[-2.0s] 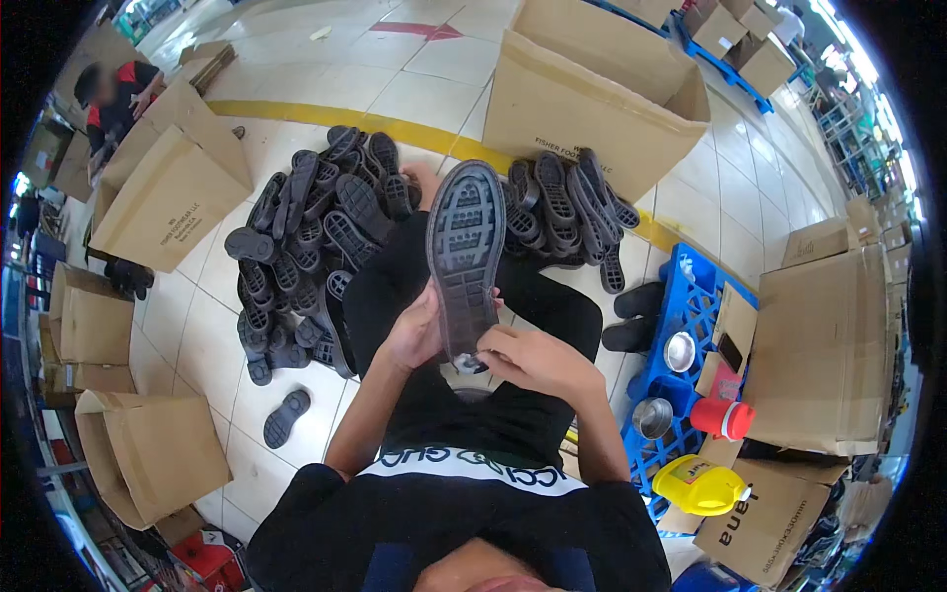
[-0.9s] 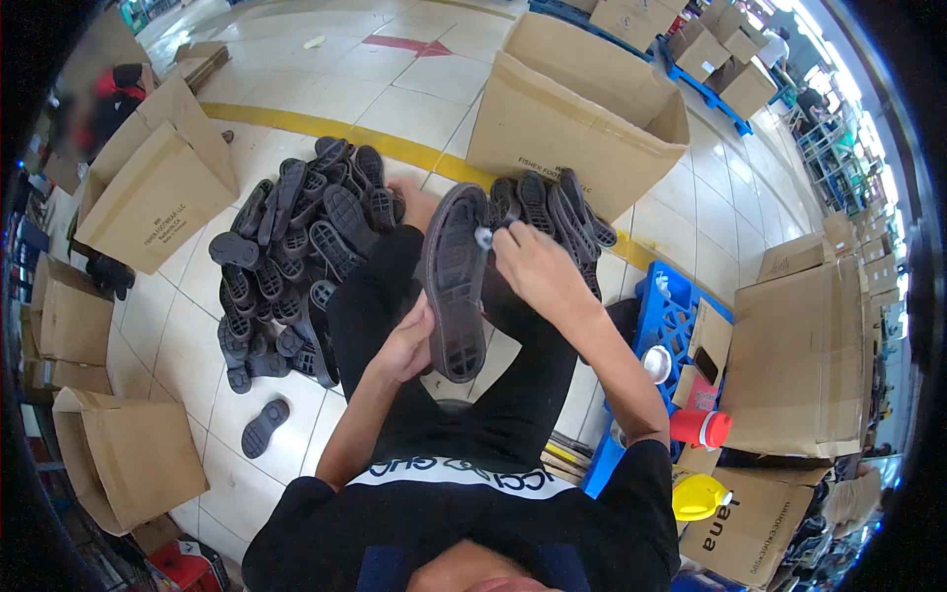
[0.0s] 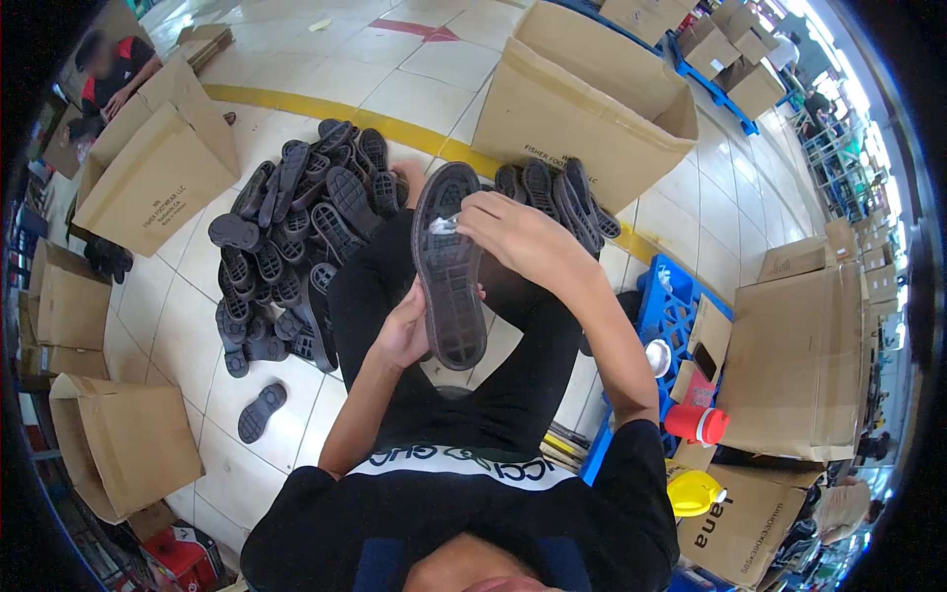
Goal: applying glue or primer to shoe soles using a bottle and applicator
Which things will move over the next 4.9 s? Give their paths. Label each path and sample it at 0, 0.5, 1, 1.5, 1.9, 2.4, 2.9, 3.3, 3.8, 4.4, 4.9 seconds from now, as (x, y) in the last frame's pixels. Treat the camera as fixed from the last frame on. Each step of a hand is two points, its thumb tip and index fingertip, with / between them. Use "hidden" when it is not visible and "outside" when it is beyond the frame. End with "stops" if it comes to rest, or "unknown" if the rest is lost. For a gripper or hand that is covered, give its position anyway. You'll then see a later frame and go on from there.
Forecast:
small metal applicator with white swab: (447, 225) (474, 353) (479, 342) (538, 341) (544, 336) (564, 330) (575, 325) (574, 333) (607, 393) (624, 432) (632, 455)
black rubber shoe sole: (450, 266) (441, 259) (452, 265) (483, 273) (550, 189) hidden hidden hidden (543, 195) stops
black rubber shoe sole: hidden hidden hidden hidden hidden hidden (328, 300) (314, 357) (381, 275) (445, 325) (416, 310)
left hand: (420, 285)/(454, 259) (412, 274)/(447, 254) (432, 268)/(468, 260) (458, 253)/(495, 269) (504, 215)/(510, 223) (299, 290)/(297, 289) (343, 286)/(328, 300) (300, 345)/(313, 338) (371, 253)/(393, 251) (436, 298)/(457, 308) (400, 285)/(426, 289)
right hand: (480, 239)/(469, 224) (512, 368)/(499, 356) (510, 364)/(503, 352) (544, 350)/(538, 351) (554, 347)/(548, 347) (572, 339)/(565, 337) (582, 334)/(576, 331) (583, 344)/(575, 340) (609, 397)/(607, 400) (623, 434)/(624, 439) (635, 452)/(633, 457)

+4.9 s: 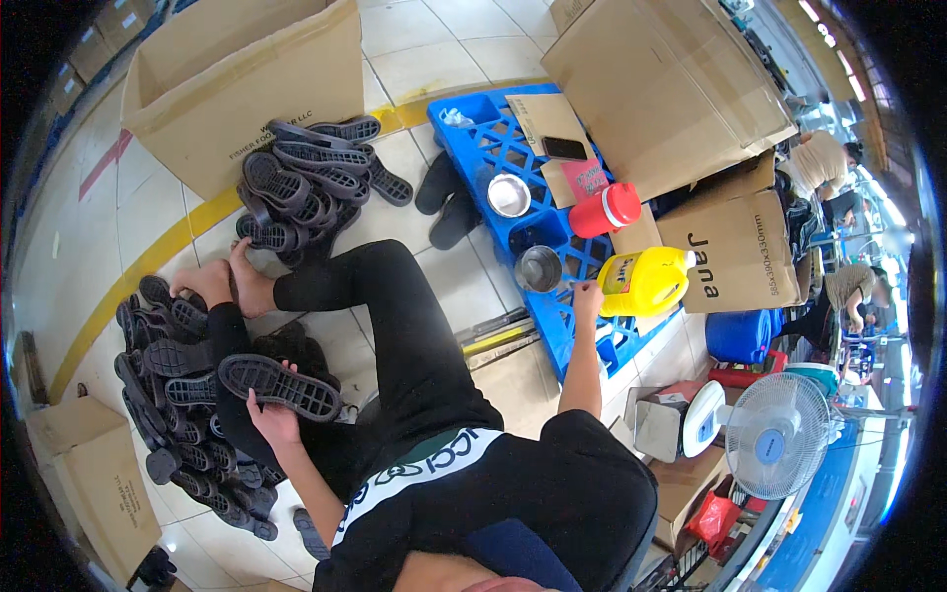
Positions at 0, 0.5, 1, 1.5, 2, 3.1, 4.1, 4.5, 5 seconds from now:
small metal applicator with white swab: (576, 286) (579, 291) (525, 238) (219, 337) (214, 340) (293, 407) (202, 345) (273, 381) (308, 425)
black rubber shoe sole: (281, 388) (290, 388) (281, 389) (280, 376) (286, 373) (252, 380) (266, 377) (246, 384) (250, 381)
left hand: (251, 389)/(270, 364) (260, 388)/(282, 363) (248, 396)/(267, 362) (232, 402)/(265, 351) (240, 393)/(269, 353) (201, 406)/(215, 353) (212, 402)/(230, 356) (194, 415)/(200, 363) (200, 409)/(208, 360)
right hand: (575, 281)/(578, 285) (584, 286)/(588, 291) (536, 240)/(532, 245) (227, 316)/(230, 325) (219, 322)/(225, 329) (311, 403)/(306, 391) (226, 342)/(215, 339) (302, 371)/(292, 371) (320, 407)/(312, 404)

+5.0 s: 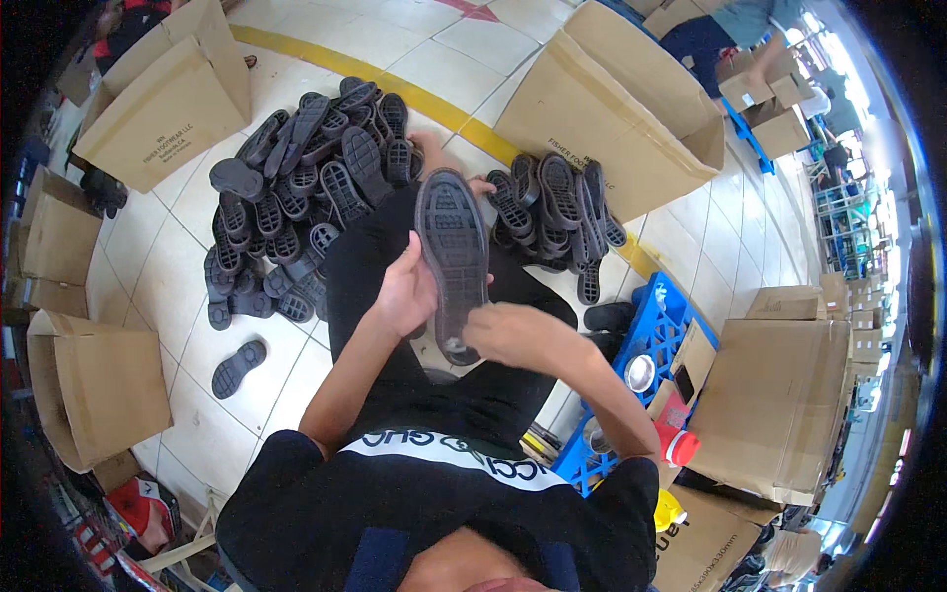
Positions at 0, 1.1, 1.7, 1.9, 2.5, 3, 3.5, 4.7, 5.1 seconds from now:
small metal applicator with white swab: (459, 342) (478, 304) (532, 351) (540, 353) (562, 349) (568, 347) (549, 350) (596, 440) (605, 450)
black rubber shoe sole: (453, 266) (445, 275) (550, 178) (570, 170) stops
black rubber shoe sole: (238, 369) (238, 369) (238, 369) (238, 369) (238, 369) (251, 372) (282, 297) (483, 315) (475, 331)
left hand: (414, 227)/(466, 221) (408, 243)/(445, 241) (514, 168)/(521, 183) (488, 207)/(488, 209) (260, 343)/(241, 340) (275, 352)/(261, 363) (293, 349)/(297, 324) (450, 314)/(467, 332) (439, 318)/(463, 337)
right hand: (484, 344)/(485, 337) (500, 328)/(502, 317) (540, 363)/(533, 364) (546, 363)/(539, 363) (562, 355)/(553, 353) (570, 357)/(561, 357) (559, 365)/(550, 363) (597, 443)/(597, 446) (611, 451)/(609, 455)

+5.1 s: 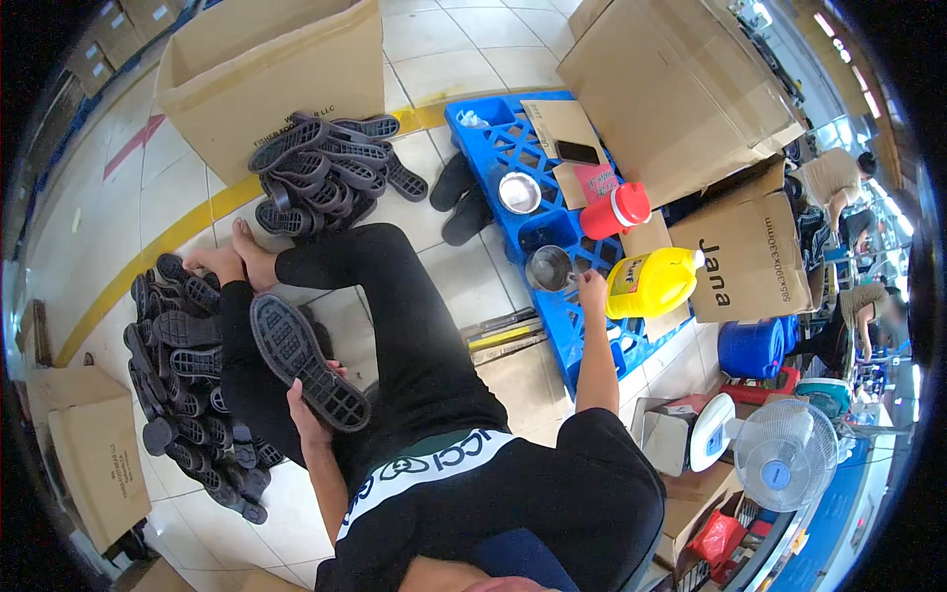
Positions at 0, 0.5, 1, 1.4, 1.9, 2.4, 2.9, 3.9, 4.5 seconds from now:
small metal applicator with white swab: (574, 275) (577, 275) (559, 241) (271, 316) (261, 338) (329, 411) (227, 316) (332, 413) (293, 382)
black rubber shoe sole: (308, 363) (304, 387) (306, 384) (306, 366) (298, 364) (261, 365) (291, 356) (264, 360) (272, 362)
left hand: (292, 377)/(329, 362) (291, 401)/(325, 378) (281, 402)/(325, 366) (279, 384)/(325, 347) (277, 381)/(322, 347) (241, 385)/(276, 343) (260, 377)/(304, 339) (235, 383)/(271, 342) (239, 386)/(274, 343)
right hand: (579, 271)/(583, 274) (585, 272)/(587, 275) (564, 248)/(556, 251) (292, 301)/(293, 311) (269, 321)/(273, 318) (338, 401)/(336, 391) (259, 310)/(244, 306) (352, 398)/(343, 396) (333, 378)/(319, 379)

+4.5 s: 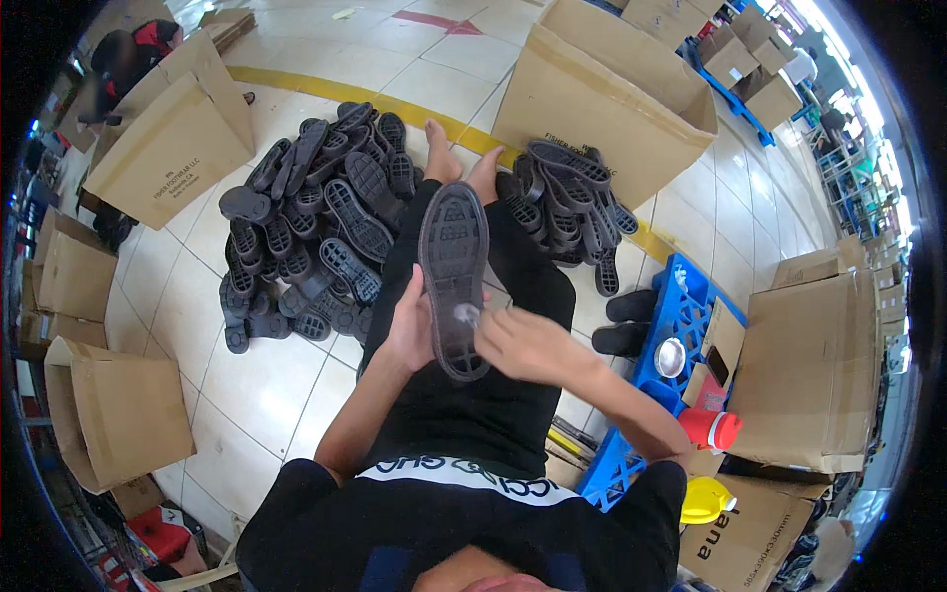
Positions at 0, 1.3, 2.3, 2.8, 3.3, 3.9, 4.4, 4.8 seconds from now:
small metal applicator with white swab: (469, 314) (552, 331) (570, 334) (575, 337) (572, 328) (600, 365) (628, 426) (652, 438)
black rubber shoe sole: (456, 281) (584, 166) stops
black rubber shoe sole: hidden hidden hidden hidden hidden (296, 326) (445, 306) (484, 335)
left hand: (413, 264)/(476, 273) (539, 183)/(535, 192) (466, 212)/(448, 216) (437, 225)/(433, 212) (404, 280)/(406, 262) (275, 300)/(290, 293) (437, 242)/(469, 251) (474, 316)/(490, 336)
right hand: (502, 346)/(493, 334) (565, 344)/(556, 346) (582, 346)/(573, 349) (587, 348)/(577, 350) (584, 341)/(573, 343) (605, 379)/(603, 378) (629, 433)/(629, 434) (655, 442)/(654, 445)

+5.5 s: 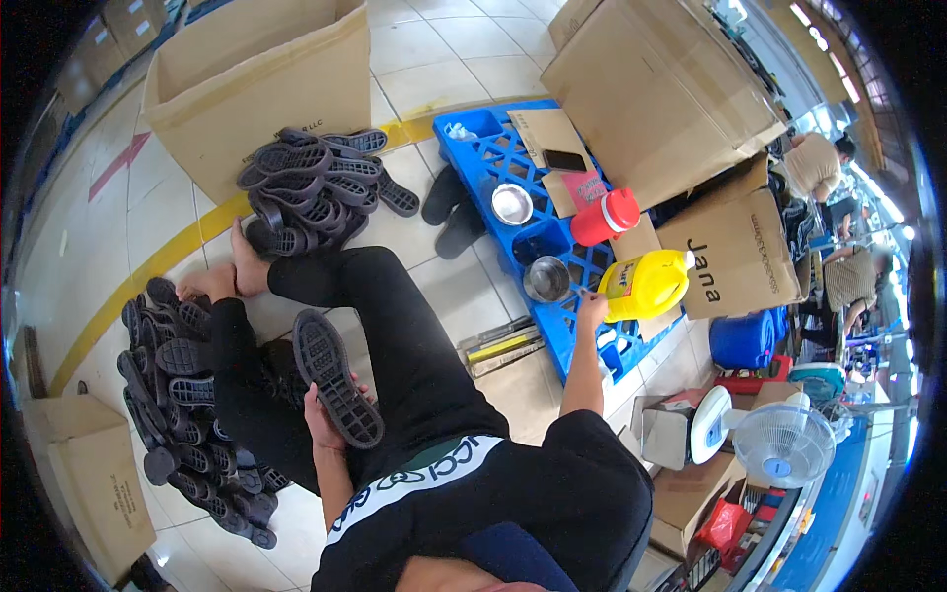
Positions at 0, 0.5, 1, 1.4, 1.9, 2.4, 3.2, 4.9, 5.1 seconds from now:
small metal applicator with white swab: (582, 293) (421, 269) (258, 326) (260, 343) (325, 434) (196, 339) (202, 318) (271, 407) (270, 394)
black rubber shoe sole: (336, 379) (331, 373) (305, 378) (304, 378) (258, 387) (268, 381) (268, 380) (247, 391) (259, 380)
left hand: (310, 385)/(344, 372) (295, 384)/(335, 359) (275, 399)/(310, 361) (274, 399)/(310, 362) (230, 410)/(255, 364) (235, 405)/(267, 358) (234, 405)/(267, 357) (215, 409)/(238, 364) (225, 400)/(251, 356)
right hand: (583, 287)/(585, 291) (431, 266)/(432, 274) (266, 309)/(270, 316) (266, 329)/(271, 329) (335, 424)/(327, 417) (231, 326)/(211, 328) (232, 314)/(213, 312) (318, 400)/(298, 405) (313, 394)/(295, 398)

